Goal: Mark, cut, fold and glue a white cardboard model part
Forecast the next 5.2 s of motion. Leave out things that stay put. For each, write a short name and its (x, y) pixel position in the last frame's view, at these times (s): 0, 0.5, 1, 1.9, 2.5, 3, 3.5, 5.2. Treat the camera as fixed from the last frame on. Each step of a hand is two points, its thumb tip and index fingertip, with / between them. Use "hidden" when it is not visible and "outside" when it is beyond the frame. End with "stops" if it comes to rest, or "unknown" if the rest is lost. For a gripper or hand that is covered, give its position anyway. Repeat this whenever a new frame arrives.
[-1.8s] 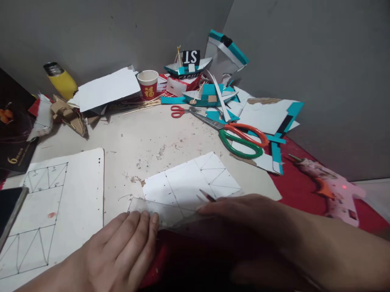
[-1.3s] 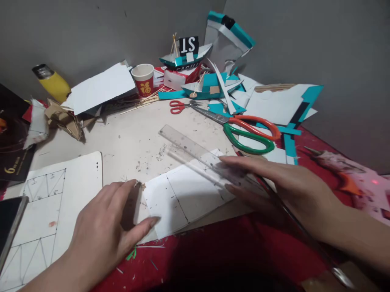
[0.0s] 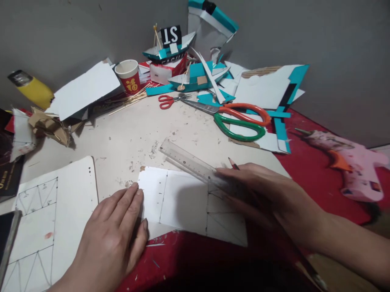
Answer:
white cardboard piece with pencil lines: (189, 204) (191, 210) (186, 207) (194, 197) (193, 186) (193, 184) (193, 185) (193, 191)
clear plastic ruler: (208, 174) (210, 179) (184, 201) (187, 201) (184, 196) stops
red pencil: (271, 219) (268, 209) (205, 195) (261, 217) (273, 187) (270, 186) (269, 187) hidden
left hand: (143, 223)/(145, 195) (138, 213)/(145, 191) (141, 204)/(149, 183) (148, 207)/(154, 181) (153, 219)/(151, 182) (151, 219)/(150, 182) (153, 222)/(158, 185) (162, 229)/(158, 183)
right hand: (229, 194)/(215, 173) (236, 205)/(224, 180) (200, 220)/(184, 200) (234, 220)/(221, 182) (241, 185)/(221, 156) stops

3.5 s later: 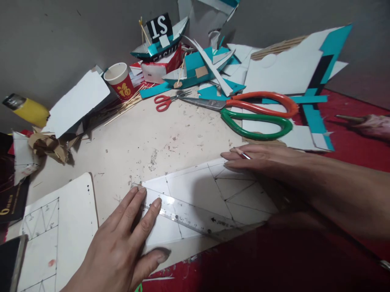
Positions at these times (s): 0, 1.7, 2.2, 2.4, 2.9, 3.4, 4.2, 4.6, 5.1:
white cardboard piece with pencil lines: (201, 201) (201, 209) stops
red pencil: (308, 207) hidden hidden hidden (189, 149) (169, 163) (168, 159) (169, 157) (168, 155)
left hand: (159, 248)/(159, 204) (169, 257)/(160, 202) stops

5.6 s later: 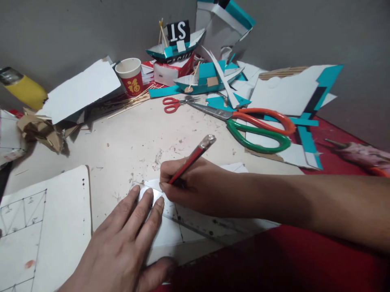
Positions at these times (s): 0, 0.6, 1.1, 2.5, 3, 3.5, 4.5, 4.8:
white cardboard piece with pencil lines: (201, 219) (201, 219) (201, 219) (199, 212) (213, 238) (196, 222) (189, 219) (189, 219)
clear plastic ruler: (192, 221) (191, 222) (188, 225) (185, 247) (206, 269) (189, 266) (197, 259) (197, 259)
red pencil: (189, 162) (219, 179) (279, 168) (220, 195) (239, 210) (245, 185) (174, 132) (179, 131)
left hand: (167, 258)/(163, 204) (168, 259)/(164, 203) (164, 260)/(160, 214) (162, 266)/(162, 235) (156, 261)/(156, 231) (139, 265)/(140, 285) (175, 243)/(172, 189) (177, 250)/(174, 192)
right hand: (168, 186)/(176, 194) (177, 194)/(187, 205) (201, 178)/(195, 184) (194, 203)/(180, 170) (200, 216)/(191, 194) (195, 183)/(206, 187) (150, 152)/(164, 159) (154, 151)/(167, 161)

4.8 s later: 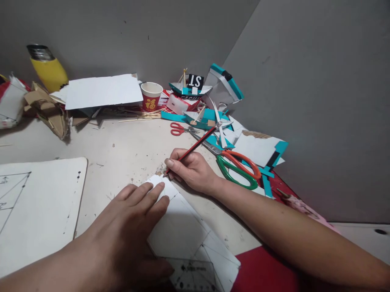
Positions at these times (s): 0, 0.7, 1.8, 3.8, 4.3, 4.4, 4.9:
white cardboard piece with pencil lines: (182, 232) (182, 232) (182, 232) (182, 232) (182, 232) (182, 232) (177, 239)
clear plastic ruler: (182, 274) (182, 274) (182, 274) outside (170, 290) (177, 291) (242, 288)
red pencil: (190, 151) (187, 153) (192, 151) hidden hidden hidden outside
left hand: (161, 263)/(169, 204) (165, 264)/(170, 200) (165, 264)/(170, 199) (148, 238)/(153, 219) outside/(164, 237) outside/(170, 238) outside/(168, 230)

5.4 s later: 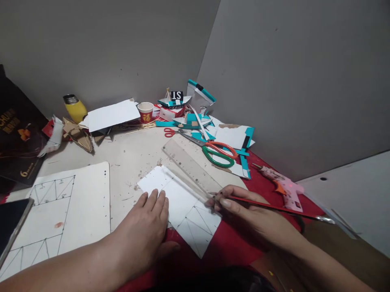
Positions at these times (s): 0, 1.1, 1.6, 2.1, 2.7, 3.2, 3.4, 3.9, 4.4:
white cardboard piece with pencil lines: (178, 206) (176, 207) (178, 203) (177, 198) stops
clear plastic ruler: (195, 172) (197, 172) (203, 170) (212, 182) (212, 182) (212, 182) (207, 176) (198, 167) (199, 166)
red pencil: (271, 208) (273, 209) (273, 205) (277, 172) (190, 156) (204, 160) (206, 168) (213, 181) (213, 178)
left hand: (179, 242)/(169, 200) (172, 239)/(171, 201) (168, 235)/(173, 198) (178, 229)/(177, 199) (180, 227)/(179, 198) (175, 228)/(179, 196) (176, 228)/(180, 196) (180, 230)/(180, 196) (177, 228)/(178, 197)
right hand: (219, 198)/(219, 203) (222, 193)/(215, 187) (227, 189)/(223, 183) (234, 160)/(225, 154) (172, 174)/(178, 175) (179, 148)/(176, 152) (185, 159)/(182, 155) (204, 179)/(199, 165) (209, 175)/(199, 159)

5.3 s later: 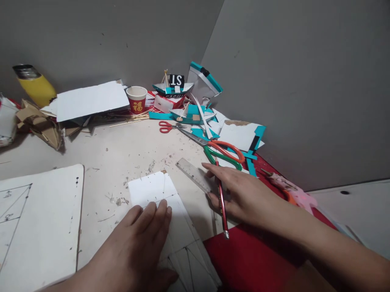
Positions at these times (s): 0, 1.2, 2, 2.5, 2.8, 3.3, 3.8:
clear plastic ruler: (204, 181) (199, 185) (174, 222) (176, 238) (176, 240) (176, 240) (168, 232)
red pencil: (221, 197) (219, 199) (212, 242) (211, 188) (204, 184) (206, 181) (208, 178)
left hand: (173, 263)/(172, 217) (176, 264)/(173, 218) (149, 197)/(137, 201) (148, 195)/(142, 209) (148, 197)/(140, 210) (152, 198)/(143, 208) (136, 183)/(131, 190)
right hand: (214, 190)/(202, 166) (207, 192)/(196, 168) (199, 244)/(177, 208) (183, 175)/(176, 169) (176, 173)/(171, 167) (169, 177)/(169, 175) (171, 169)/(174, 169)

